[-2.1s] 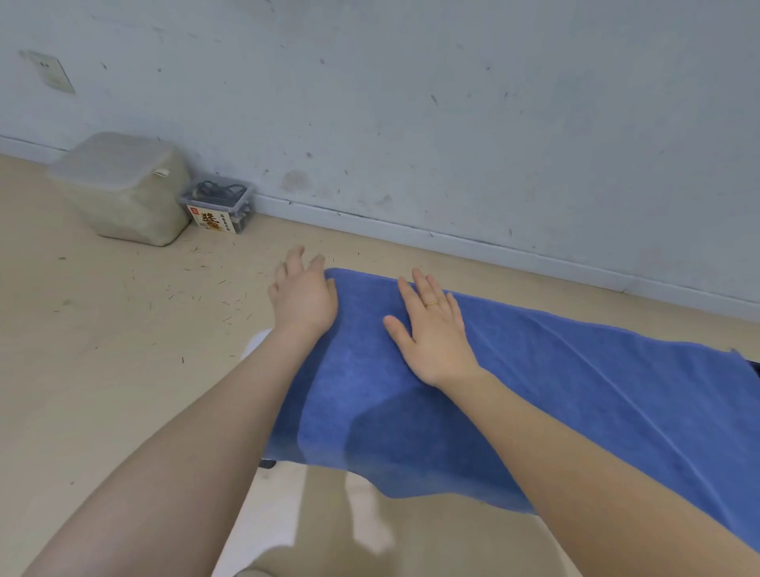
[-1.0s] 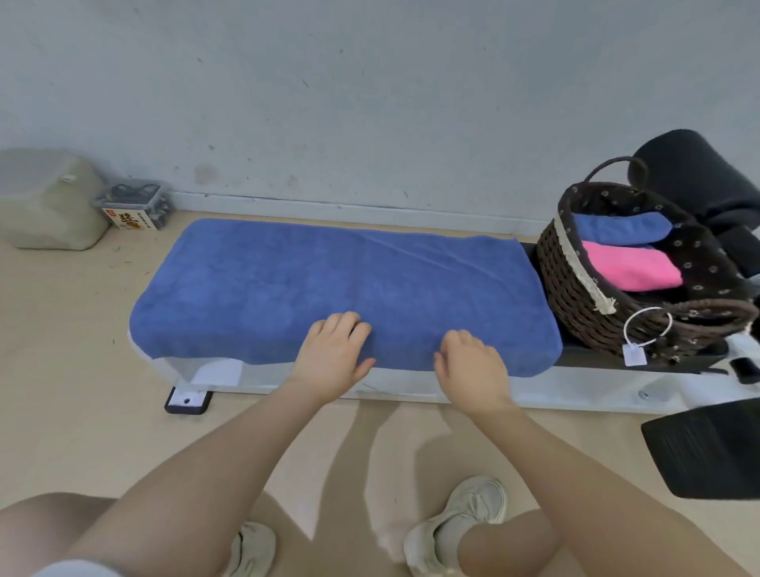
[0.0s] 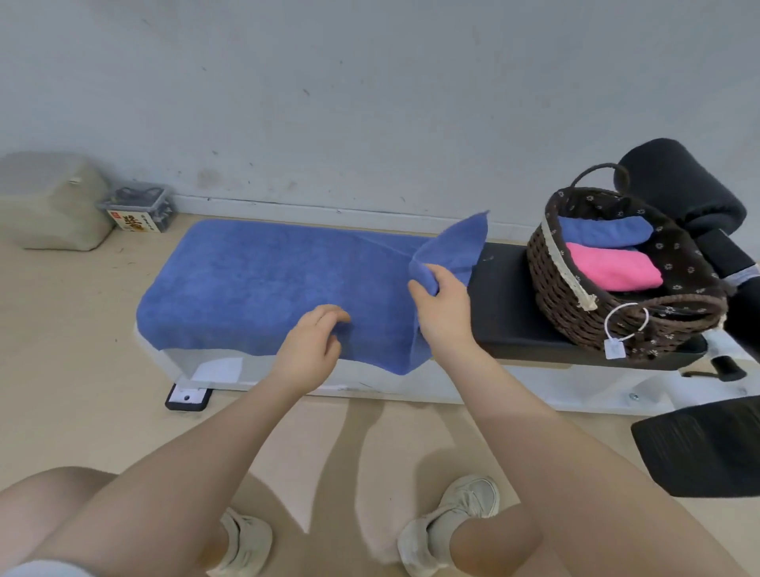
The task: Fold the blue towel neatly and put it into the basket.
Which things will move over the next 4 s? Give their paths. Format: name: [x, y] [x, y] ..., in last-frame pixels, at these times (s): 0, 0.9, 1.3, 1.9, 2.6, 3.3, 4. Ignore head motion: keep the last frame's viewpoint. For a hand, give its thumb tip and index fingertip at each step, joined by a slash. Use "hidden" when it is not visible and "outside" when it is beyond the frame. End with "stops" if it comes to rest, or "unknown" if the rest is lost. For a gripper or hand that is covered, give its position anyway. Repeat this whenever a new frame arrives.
blue towel: [327, 289] [295, 273] [300, 258] [315, 266] [323, 260] [326, 255] [363, 260]
left hand: [326, 335]/[343, 316] [164, 334]/[166, 341] [250, 293]/[241, 285] [271, 290]/[277, 292] [301, 277]/[305, 295] [181, 165]/[198, 163] [208, 140]/[220, 144]
right hand: [418, 286]/[420, 293] [245, 297]/[241, 305] [264, 270]/[257, 266] [278, 291]/[272, 286] [303, 297]/[307, 268] [459, 256]/[446, 249] [496, 155]/[498, 136]

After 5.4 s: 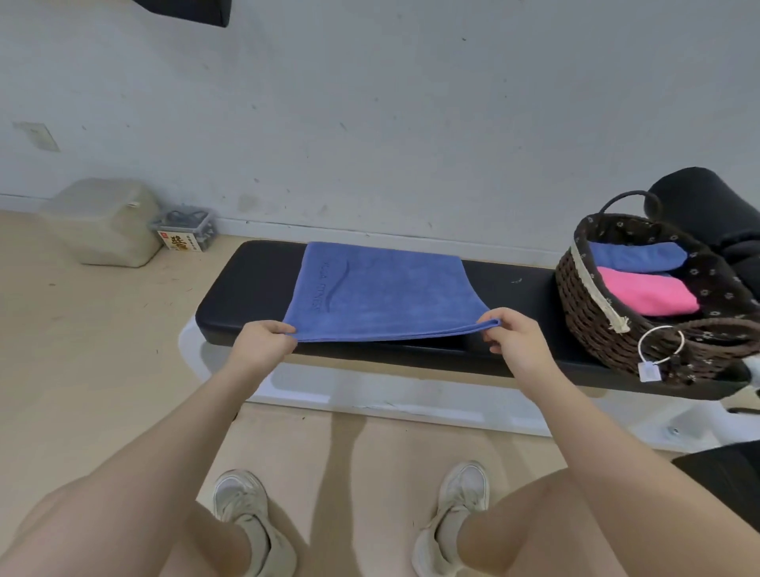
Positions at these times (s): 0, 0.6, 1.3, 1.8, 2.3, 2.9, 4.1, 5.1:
blue towel: [386, 294] [390, 311] [398, 292] [397, 292] [397, 292] [409, 294] [372, 295] [376, 290]
left hand: [290, 339]/[296, 333] [300, 312]/[300, 314] [324, 249]/[320, 262] [365, 264]/[373, 246] [380, 297]/[376, 267] [434, 312]/[423, 274] [347, 279]/[353, 261] [387, 310]/[366, 264]
right hand: [491, 329]/[476, 323] [501, 308]/[483, 309] [486, 273]/[480, 270] [448, 255]/[462, 239] [441, 295]/[460, 277] [472, 284]/[477, 297] [391, 284]/[398, 265] [396, 287]/[400, 287]

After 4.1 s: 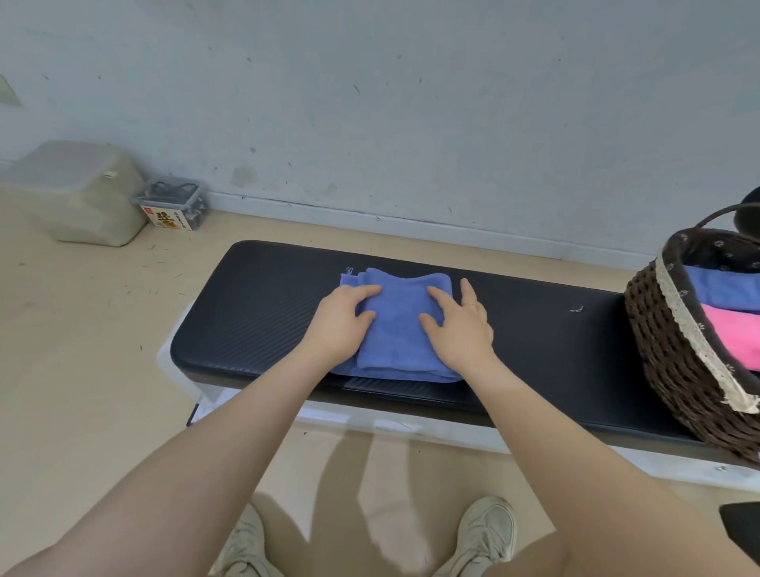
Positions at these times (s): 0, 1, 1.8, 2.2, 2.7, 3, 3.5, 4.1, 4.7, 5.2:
blue towel: [398, 327] [404, 323] [355, 320] [361, 322] [355, 354] [432, 350] outside outside outside outside
left hand: [367, 305]/[373, 279] [417, 349]/[389, 282] [357, 274]/[339, 244] [373, 287]/[368, 271] [344, 320]/[344, 317] [401, 314]/[401, 296] [749, 273]/[747, 253] outside/[752, 352] outside/[736, 370] [729, 382]/[715, 373]
right hand: [422, 312]/[430, 285] [430, 321]/[433, 318] [353, 323]/[350, 297] [347, 334]/[349, 301] [370, 387]/[397, 360] [457, 366]/[459, 344] outside outside outside outside

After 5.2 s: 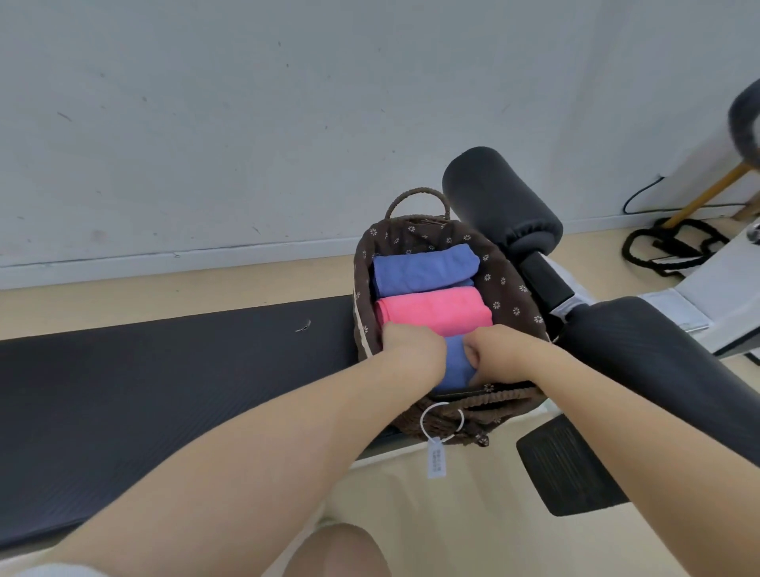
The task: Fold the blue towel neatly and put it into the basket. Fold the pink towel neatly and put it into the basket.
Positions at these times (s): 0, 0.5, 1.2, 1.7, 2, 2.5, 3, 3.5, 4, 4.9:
left hand: [426, 364]/[425, 355] [244, 388]/[263, 377] outside unknown
right hand: [468, 382]/[480, 369] [288, 299]/[286, 310] outside unknown

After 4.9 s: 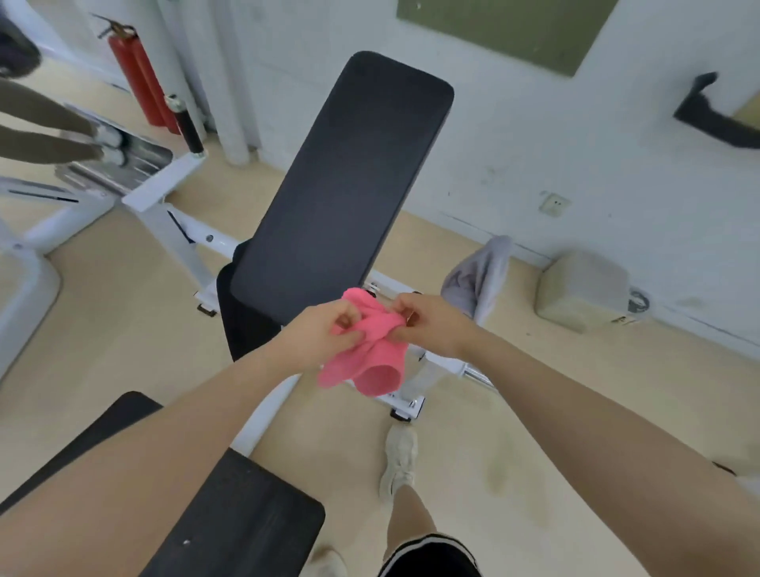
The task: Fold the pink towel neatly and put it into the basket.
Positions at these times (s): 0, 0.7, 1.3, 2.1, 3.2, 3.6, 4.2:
pink towel: [368, 345] outside outside outside outside outside outside
left hand: [362, 332]/[360, 333] outside outside outside outside outside outside
right hand: [387, 335]/[392, 329] outside outside outside outside outside outside

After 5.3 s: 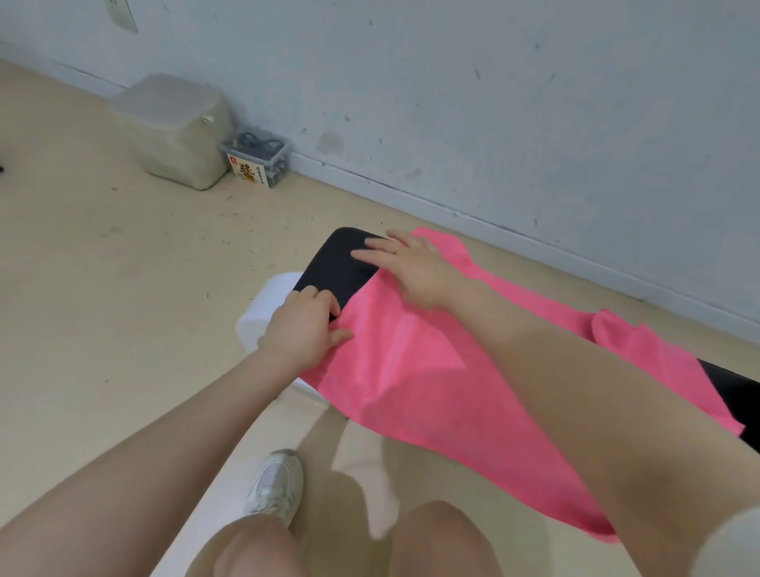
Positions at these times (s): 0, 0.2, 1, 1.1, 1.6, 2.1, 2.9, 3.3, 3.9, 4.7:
pink towel: [475, 387] [473, 385] [472, 383] [470, 386] [406, 354] [464, 360] [506, 371] [514, 377] [488, 355] [494, 369]
left hand: [351, 325]/[333, 310] [354, 330]/[335, 307] [336, 325]/[326, 317] [336, 311]/[326, 305] [256, 315]/[240, 306] [427, 337]/[422, 324] [562, 461]/[548, 355] [563, 467]/[565, 367] [573, 406]/[571, 332] [635, 487]/[586, 367]
right hand: [408, 274]/[356, 251] [406, 283]/[391, 286] [455, 256]/[442, 252] [454, 255]/[443, 252] [346, 247]/[329, 203] [545, 319]/[526, 308] [704, 445]/[690, 452] [732, 457]/[709, 465] [696, 344]/[687, 343] [696, 452]/[725, 437]

